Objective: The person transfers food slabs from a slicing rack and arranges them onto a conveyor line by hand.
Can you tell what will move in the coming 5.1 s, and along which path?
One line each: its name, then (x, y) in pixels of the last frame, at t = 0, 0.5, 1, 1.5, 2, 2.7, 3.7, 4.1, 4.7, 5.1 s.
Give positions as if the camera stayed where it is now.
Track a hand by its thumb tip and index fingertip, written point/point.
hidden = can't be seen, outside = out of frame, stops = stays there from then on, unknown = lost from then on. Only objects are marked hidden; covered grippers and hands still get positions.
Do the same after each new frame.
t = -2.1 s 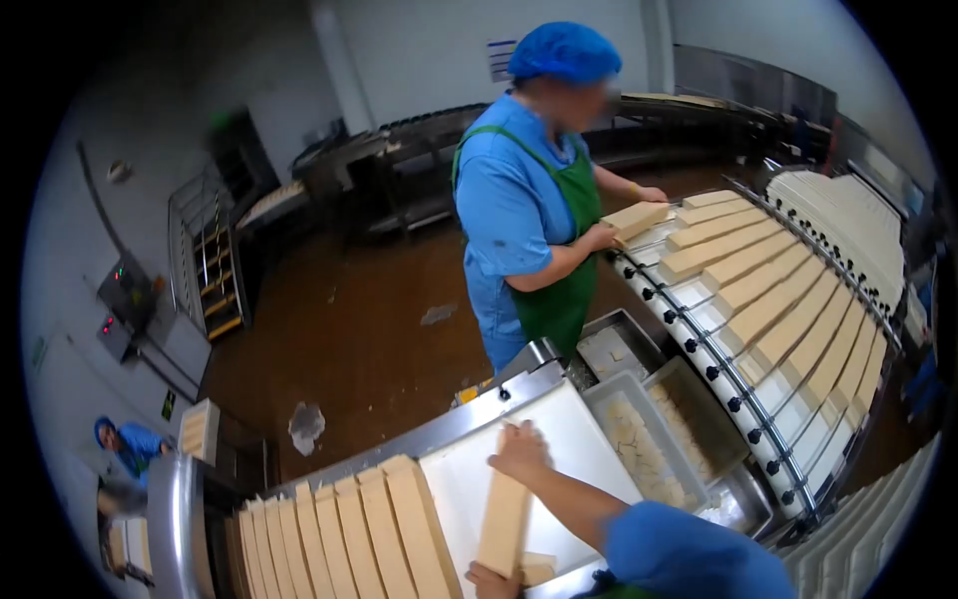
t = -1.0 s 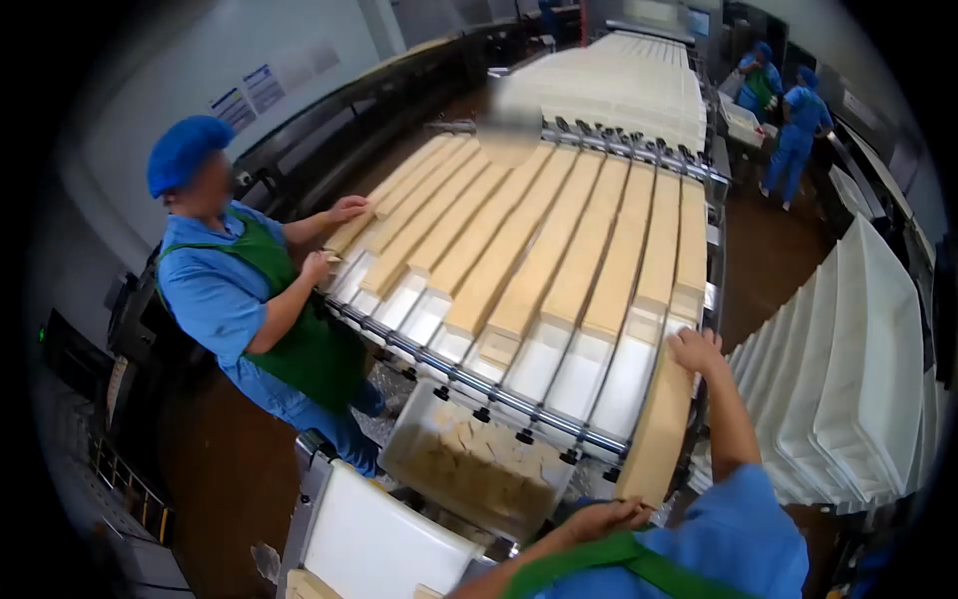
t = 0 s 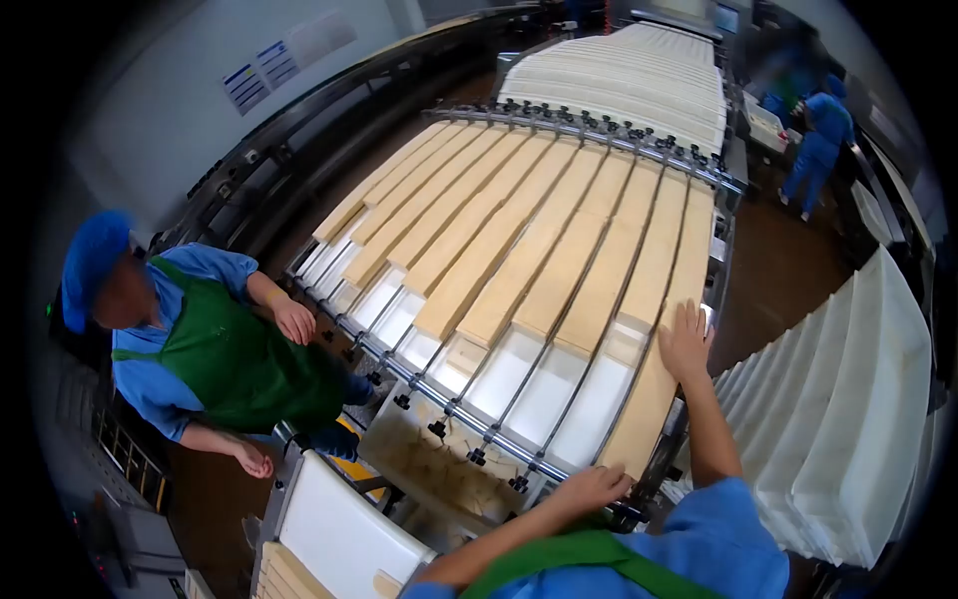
long beige wafer slab: (648, 398) (670, 316) hidden hidden hidden hidden (663, 370) stops
long beige wafer slab: outside outside outside (320, 594) (314, 589) (343, 569) (581, 445) (592, 418) (601, 392) (629, 353)
left hand: (614, 493)/(622, 481) (484, 487)/(475, 470) (384, 576)/(370, 570) outside outside outside (539, 542)/(532, 509) (557, 507)/(550, 473) (504, 488)/(495, 460) (428, 537)/(413, 525)
right hand: (665, 328)/(682, 304) (600, 350)/(612, 320) (450, 452)/(446, 438) (376, 592)/(370, 591) (303, 591)/(285, 574) (296, 555)/(288, 522) (608, 350)/(623, 347) (618, 329)/(631, 322) (603, 333)/(631, 309) (512, 405)/(508, 397)

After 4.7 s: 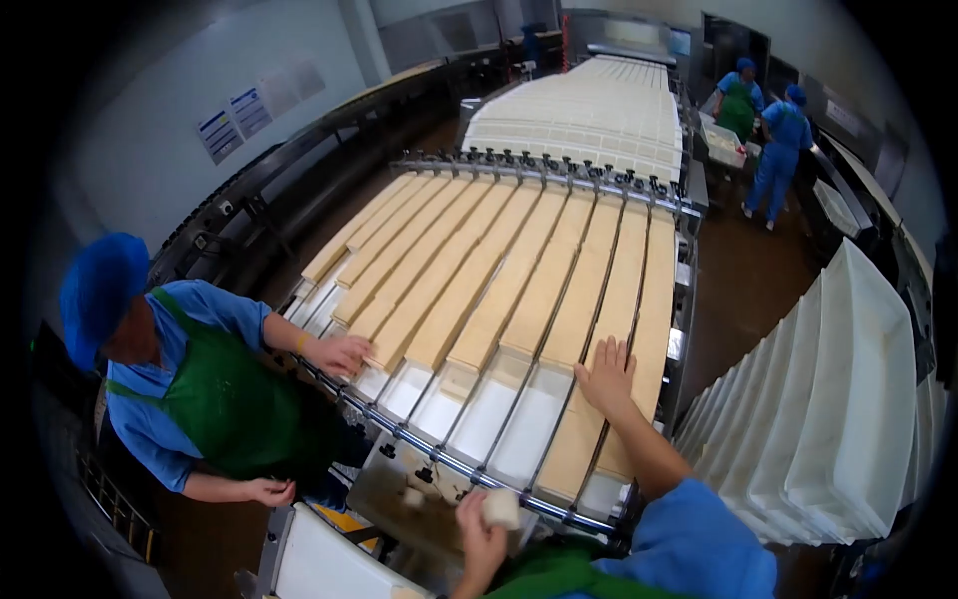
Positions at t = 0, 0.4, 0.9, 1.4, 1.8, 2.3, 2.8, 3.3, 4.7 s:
long beige wafer slab: (581, 424) (584, 389) stops
long beige wafer slab: outside outside outside outside outside outside outside (356, 561) (528, 426)
left hand: (495, 522)/(484, 496) (426, 577)/(410, 566) (426, 598)/(419, 589) outside outside outside outside outside (419, 567)/(385, 553)
right hand: (575, 367)/(601, 342) (495, 444)/(490, 436) (453, 489)/(462, 481) (447, 491)/(464, 482) (349, 598)/(361, 595) outside outside/(268, 594) (341, 530)/(358, 498) (495, 495)/(497, 463)

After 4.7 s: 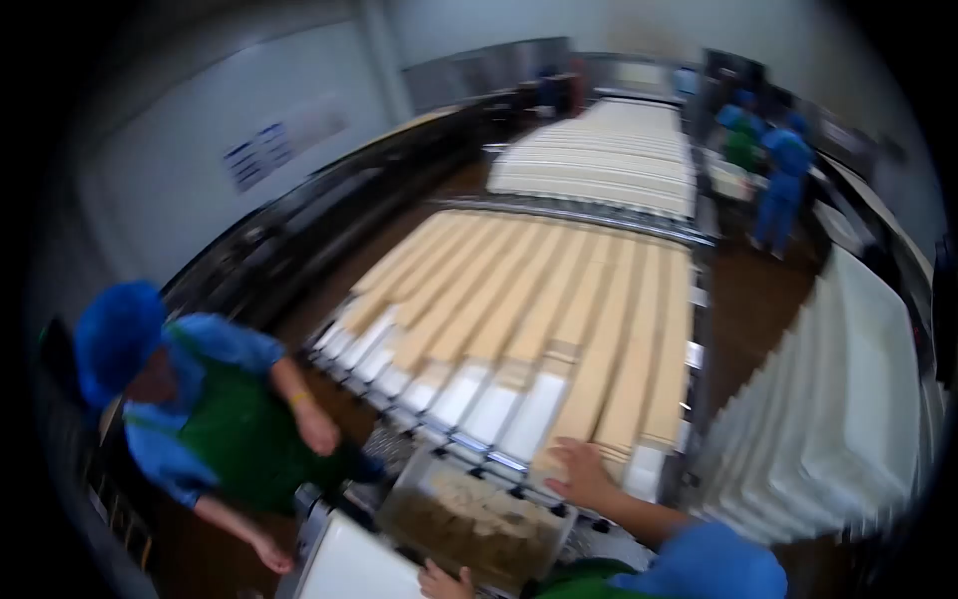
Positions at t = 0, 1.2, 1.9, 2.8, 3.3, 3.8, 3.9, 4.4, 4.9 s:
long beige wafer slab: (575, 421) (582, 393) (581, 392) (575, 402) stops
left hand: (467, 566)/(433, 553) (472, 585)/(458, 573) (492, 591)/(489, 586) (478, 590)/(475, 584) (462, 595)/(454, 585) outside outside outside outside
right hand: (548, 483)/(551, 452) (550, 465)/(560, 435) (548, 471)/(534, 458) (545, 477)/(538, 471) (543, 473)/(537, 467) (445, 550)/(441, 544) (417, 573)/(406, 558) outside outside/(307, 587)

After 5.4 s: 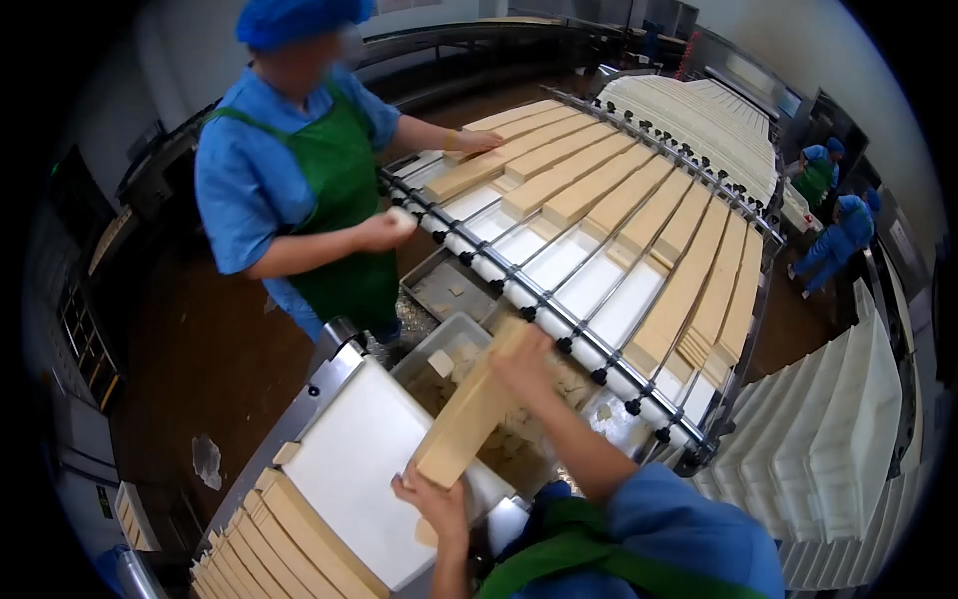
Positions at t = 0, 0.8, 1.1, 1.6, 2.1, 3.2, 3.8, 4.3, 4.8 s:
long beige wafer slab: (472, 407) (623, 311) (633, 297) (655, 268) hidden hidden (642, 287) stops
long beige wafer slab: (296, 551) (296, 551) (296, 551) (296, 551) (296, 551) (313, 540) (483, 386) (592, 287) (604, 275)
left hand: (453, 481)/(409, 463) (613, 355)/(596, 322) (611, 336)/(609, 303) (539, 409)/(540, 390) (389, 558)/(361, 570) (385, 568)/(350, 583) (457, 466)/(412, 448) (553, 346)/(525, 306) (567, 328)/(542, 296)
right hand: (491, 354)/(527, 329) (652, 255)/(657, 260) (647, 263)/(663, 251) (624, 279)/(625, 269) (495, 421)/(486, 414) (279, 503)/(274, 470) (491, 340)/(527, 309) (615, 245)/(617, 254) (623, 244)/(629, 243)

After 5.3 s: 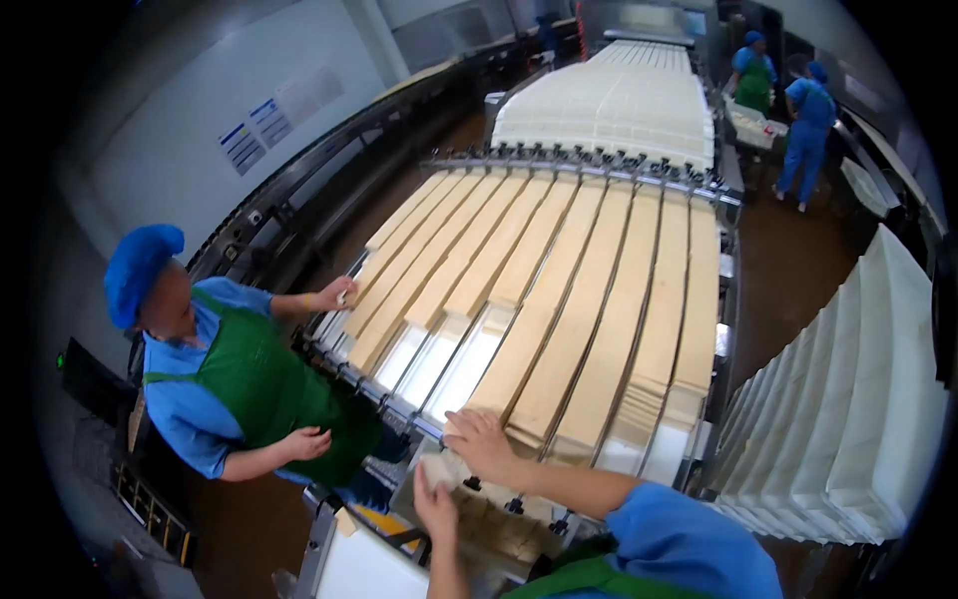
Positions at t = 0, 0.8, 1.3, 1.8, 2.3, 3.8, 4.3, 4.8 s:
long beige wafer slab: (512, 364) (518, 345) (519, 343) (518, 341) (513, 357) stops
left hand: (442, 486)/(419, 466) (471, 584)/(448, 591) (473, 591)/(463, 582) outside outside unknown
right hand: (458, 452)/(447, 437) (468, 444)/(460, 436) (471, 445)/(462, 431) (467, 454)/(461, 453) outside unknown

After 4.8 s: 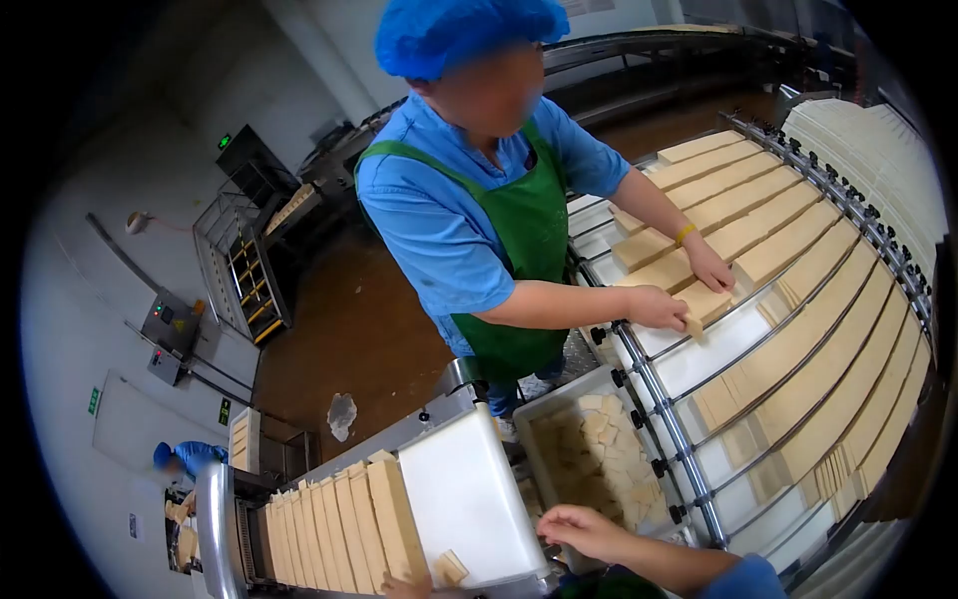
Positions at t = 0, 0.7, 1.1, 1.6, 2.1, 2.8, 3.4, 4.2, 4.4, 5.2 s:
long beige wafer slab: (395, 524) (406, 518) (433, 515) (474, 510) (636, 399) (702, 352) (732, 337) (734, 339) (739, 336) hidden
long beige wafer slab: (350, 532) (350, 532) (350, 532) (350, 532) (350, 532) (350, 532) (350, 532) (350, 532) (350, 532) (423, 510)
right hand: (542, 529)/(534, 532) (377, 484)/(379, 458) unknown

